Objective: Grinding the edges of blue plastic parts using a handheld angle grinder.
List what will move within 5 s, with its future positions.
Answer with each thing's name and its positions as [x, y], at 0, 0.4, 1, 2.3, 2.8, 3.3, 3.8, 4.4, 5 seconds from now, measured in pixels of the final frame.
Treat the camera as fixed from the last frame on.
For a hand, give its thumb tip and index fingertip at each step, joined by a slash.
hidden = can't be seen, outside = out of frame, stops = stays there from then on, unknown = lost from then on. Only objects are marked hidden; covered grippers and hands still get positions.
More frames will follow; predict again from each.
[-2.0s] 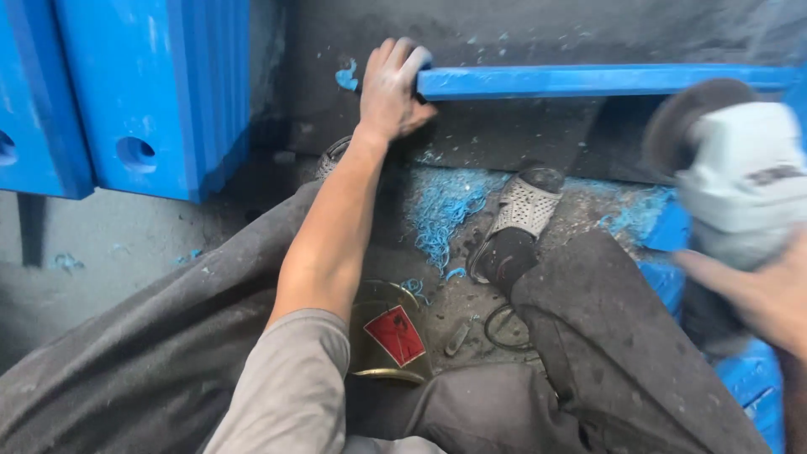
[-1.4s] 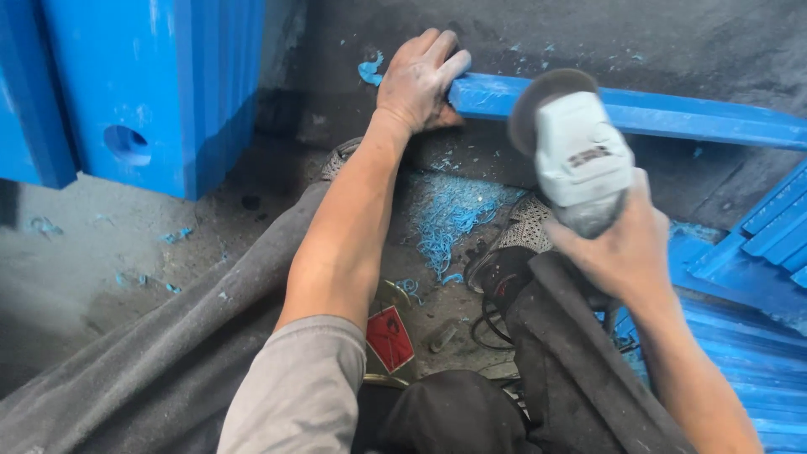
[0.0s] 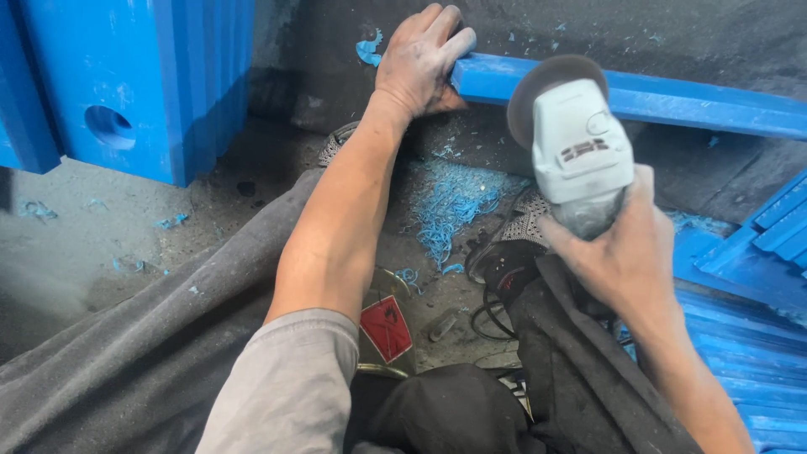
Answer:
white and grey angle grinder: [585, 174] [575, 172] [552, 171] [535, 168] [565, 177] [573, 168] [705, 220] [677, 193] [612, 155]
long blue plastic bar: [637, 98] [635, 98] [633, 109] [618, 108] [626, 113] [608, 108] [584, 105] [582, 103] [604, 104]
left hand: [455, 95]/[464, 47] [461, 97]/[463, 46] [464, 96]/[465, 53] [460, 100]/[452, 54] [458, 107]/[459, 54] [445, 95]/[441, 45] [457, 96]/[444, 43] [451, 76]/[443, 48] [443, 63]/[442, 42]
right hand: [537, 219]/[599, 172] [531, 224]/[593, 177] [516, 222]/[578, 175] [514, 217]/[576, 166] [537, 218]/[601, 185] [537, 209]/[605, 179] [646, 236]/[701, 228] [623, 218]/[688, 210] [587, 200]/[643, 182]

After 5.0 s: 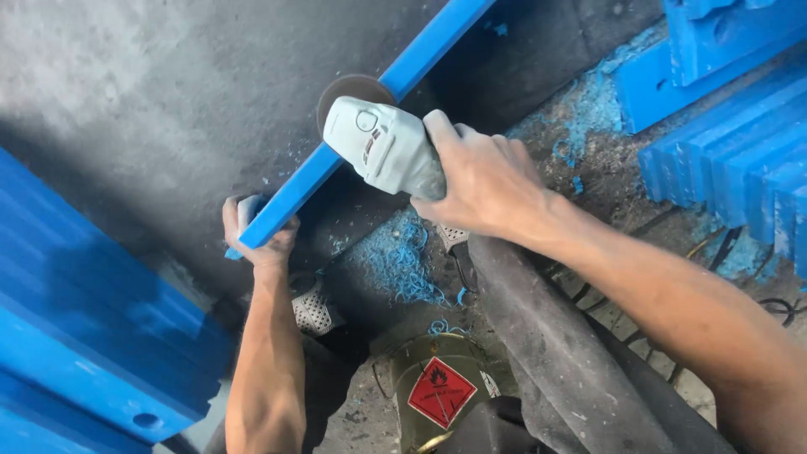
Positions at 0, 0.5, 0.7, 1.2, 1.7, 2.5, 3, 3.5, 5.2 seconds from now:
white and grey angle grinder: [397, 151] [615, 26] [616, 33] [643, 53] [671, 37] [345, 218] [335, 214] outside hidden
long blue plastic bar: [410, 69] [413, 68] [406, 72] [408, 67] [418, 65] [381, 102] [403, 82] [412, 73] [421, 77]
left hand: [285, 206]/[269, 203] [281, 204]/[266, 206] [280, 203]/[265, 205] [280, 205]/[265, 206] [280, 205]/[264, 208] [295, 215]/[256, 205] [266, 193]/[265, 188] [290, 196]/[258, 195] [308, 183]/[275, 178]
right hand: [426, 193]/[449, 129] [567, 52]/outside [570, 57]/outside [587, 38]/outside [628, 25]/outside [379, 251]/[384, 192] [370, 256]/[373, 198] [631, 36]/outside unknown

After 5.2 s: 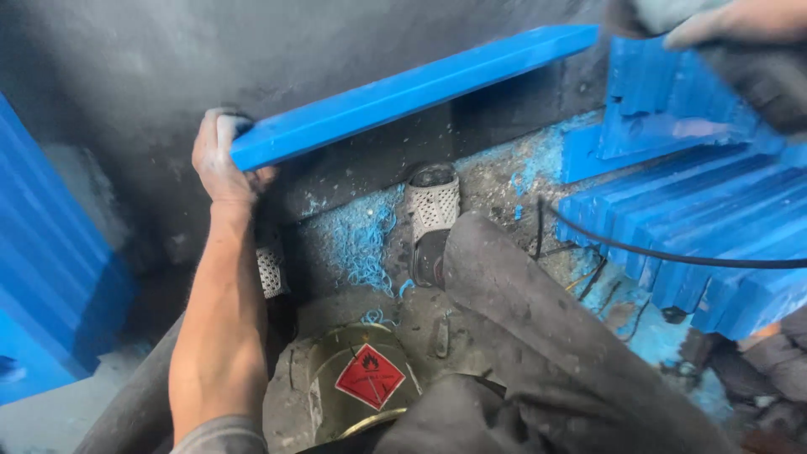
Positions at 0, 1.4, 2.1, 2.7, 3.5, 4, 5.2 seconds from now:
white and grey angle grinder: hidden outside outside [642, 449] [694, 424] outside [759, 341]
long blue plastic bar: [422, 88] [485, 409] [477, 324] [404, 356] [416, 363] [508, 259] [368, 55]
left hand: [282, 147]/[251, 129] [470, 399]/[470, 388] [457, 347]/[454, 311] [469, 353]/[459, 316] [463, 354]/[458, 323] [451, 298]/[400, 246] [310, 88]/[299, 65]

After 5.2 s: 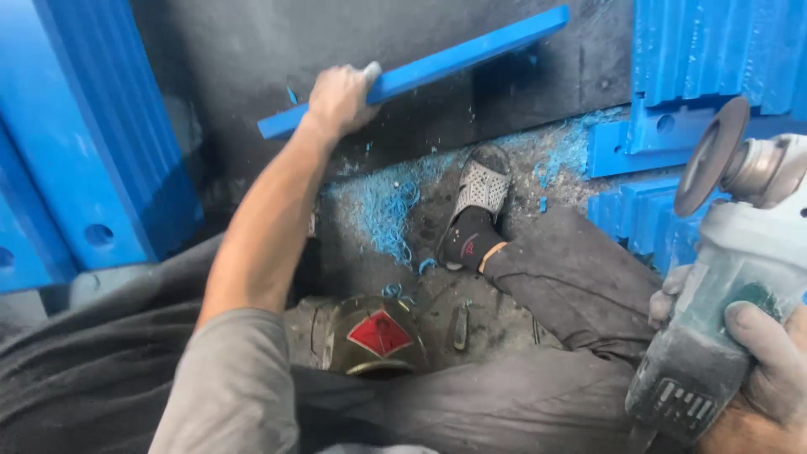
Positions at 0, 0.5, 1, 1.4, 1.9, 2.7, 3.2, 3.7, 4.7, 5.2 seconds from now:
white and grey angle grinder: [738, 271] [721, 231] [486, 185] [359, 161] [433, 133] [624, 152] [582, 158] [574, 159] [561, 160] [577, 151]
long blue plastic bar: [422, 71] [415, 66] [424, 87] [417, 105] [422, 98] [455, 90] [419, 73] [103, 136] [61, 121] outside
left hand: [376, 96]/[371, 77] [239, 129]/[236, 94] [310, 166]/[275, 124] [302, 161]/[289, 143] [308, 169]/[290, 150] [324, 158]/[301, 123] [362, 131]/[352, 100] [125, 203]/[127, 212] [124, 117]/[30, 44] [77, 87]/outside
right hand: [742, 300]/[709, 257] [746, 272]/[709, 233] [568, 195]/[594, 135] [376, 193]/[377, 135] [436, 175]/[451, 123] [592, 168]/[624, 136] [560, 188]/[569, 171] unknown

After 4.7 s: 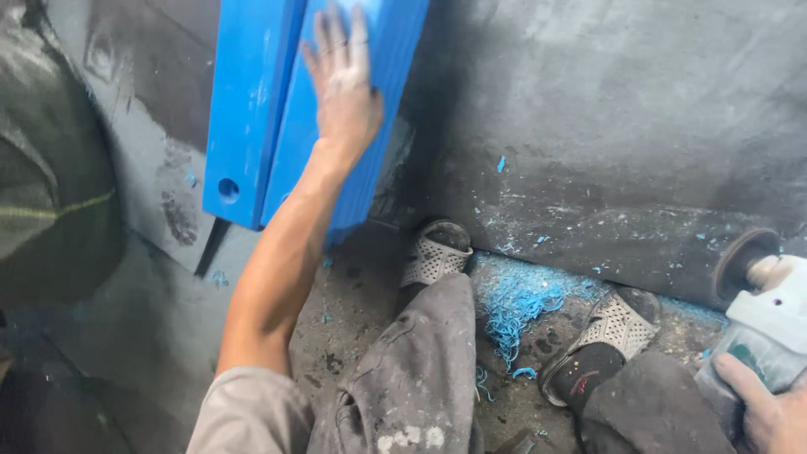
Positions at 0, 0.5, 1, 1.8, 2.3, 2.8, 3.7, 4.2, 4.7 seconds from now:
white and grey angle grinder: [763, 334] outside outside outside outside outside outside outside outside
long blue plastic bar: [334, 82] [293, 69] [318, 57] stops
left hand: [369, 91]/[349, 14] [356, 57]/outside [542, 324]/[585, 213] outside outside outside outside outside outside
right hand: [725, 364]/[750, 344] [761, 382]/outside outside unknown

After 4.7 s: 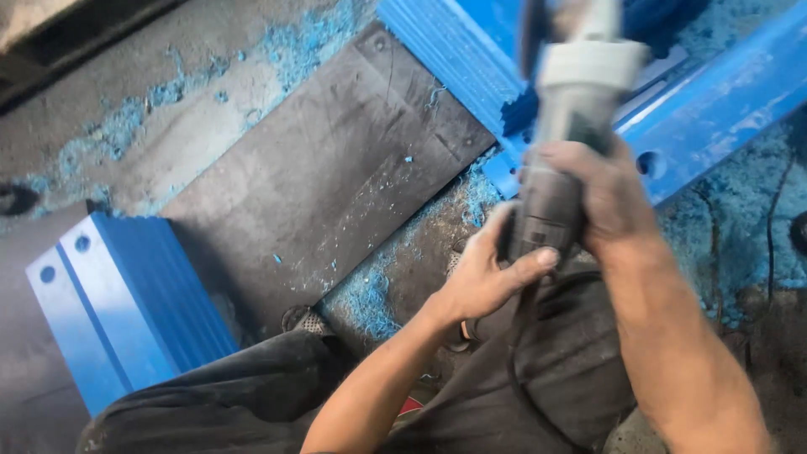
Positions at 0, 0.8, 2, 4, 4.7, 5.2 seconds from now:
white and grey angle grinder: [570, 126] [645, 130] hidden hidden [315, 292] [389, 189]
long blue plastic bar: [492, 19] [503, 43] [381, 182] [288, 226] [303, 230] [305, 219]
left hand: [546, 258]/[536, 215] [525, 79]/[479, 95] [355, 264]/[341, 247] [286, 304]/[273, 294] [306, 301]/[295, 293] [302, 297]/[290, 292]
right hand: [553, 154]/[545, 128] [630, 148]/[614, 129] unknown

